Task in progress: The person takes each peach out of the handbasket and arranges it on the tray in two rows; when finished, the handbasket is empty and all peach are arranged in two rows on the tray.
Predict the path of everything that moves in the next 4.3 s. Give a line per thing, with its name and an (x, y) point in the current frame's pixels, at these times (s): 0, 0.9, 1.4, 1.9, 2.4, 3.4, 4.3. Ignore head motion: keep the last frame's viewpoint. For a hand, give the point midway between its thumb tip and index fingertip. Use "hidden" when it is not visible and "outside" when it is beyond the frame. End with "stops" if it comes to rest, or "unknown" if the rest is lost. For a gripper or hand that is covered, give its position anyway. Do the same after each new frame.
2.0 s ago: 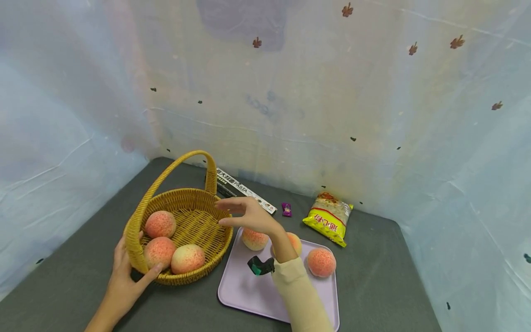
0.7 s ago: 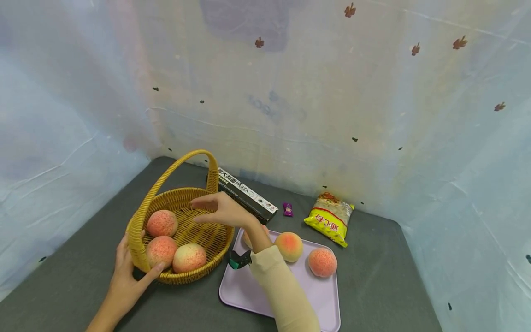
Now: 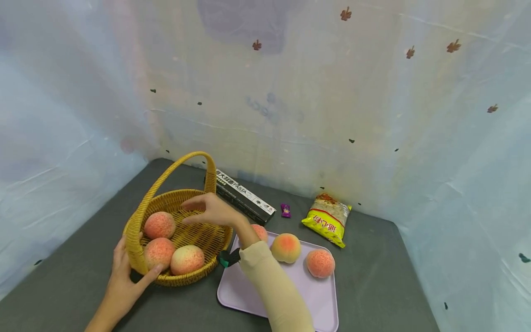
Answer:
pink peach: (159, 226) (159, 226) (159, 226) (159, 226) (159, 226) (188, 233) (194, 232)
right hand: (177, 215) (166, 216) (163, 220) (162, 220) (151, 224) (173, 242) (182, 234)

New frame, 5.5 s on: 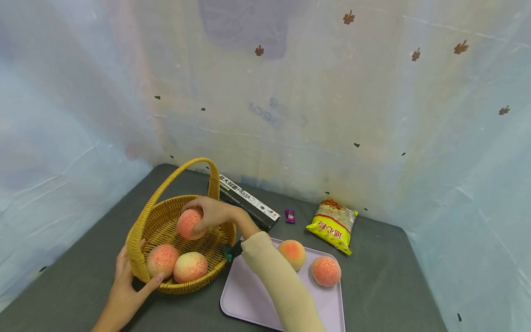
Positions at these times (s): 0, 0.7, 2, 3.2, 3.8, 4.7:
pink peach: (192, 224) (202, 222) (224, 235) (250, 274) (248, 289) (246, 293)
right hand: (181, 224) (193, 220) (214, 235) (241, 276) (240, 291) (239, 298)

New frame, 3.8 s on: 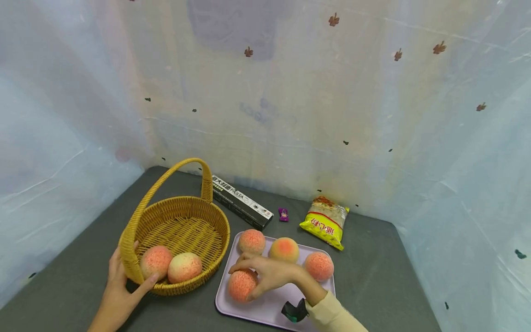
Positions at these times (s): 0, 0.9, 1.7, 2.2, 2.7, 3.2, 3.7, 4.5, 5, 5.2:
right hand: (235, 288) (234, 295) (233, 289) (231, 265) (218, 252) (198, 248) (184, 243) (164, 242) (154, 251) (152, 253)

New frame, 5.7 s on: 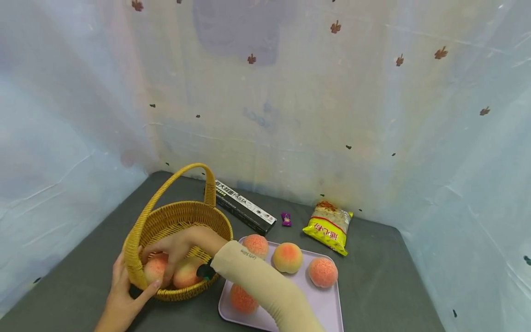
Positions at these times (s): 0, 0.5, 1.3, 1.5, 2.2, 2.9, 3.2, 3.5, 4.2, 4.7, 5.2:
pink and cream peach: (158, 270) (157, 271) (157, 253) (160, 248) (178, 243) (195, 239) (199, 238) (209, 240) (227, 245) (241, 252) (253, 256)
right hand: (147, 276) (146, 279) (146, 258) (149, 252) (168, 243) (187, 237) (191, 236) (201, 238) (220, 243) (233, 251) (246, 253)

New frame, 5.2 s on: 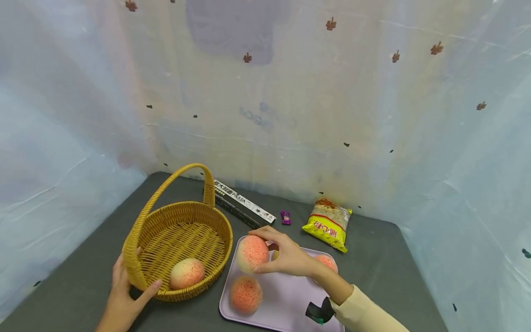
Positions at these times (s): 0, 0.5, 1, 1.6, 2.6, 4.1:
pink and cream peach: (252, 255) (264, 263) (273, 274) (279, 290) (281, 297) (282, 302)
right hand: (245, 253) (258, 260) (268, 271) (273, 289) (275, 295) (277, 300)

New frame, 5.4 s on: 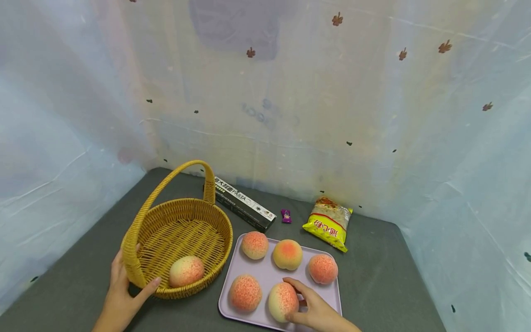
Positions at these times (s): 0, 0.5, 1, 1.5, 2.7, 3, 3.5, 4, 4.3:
right hand: (280, 299) (279, 297) (279, 291) (280, 279) (259, 259) (251, 257) (242, 257) (228, 255) (219, 257)

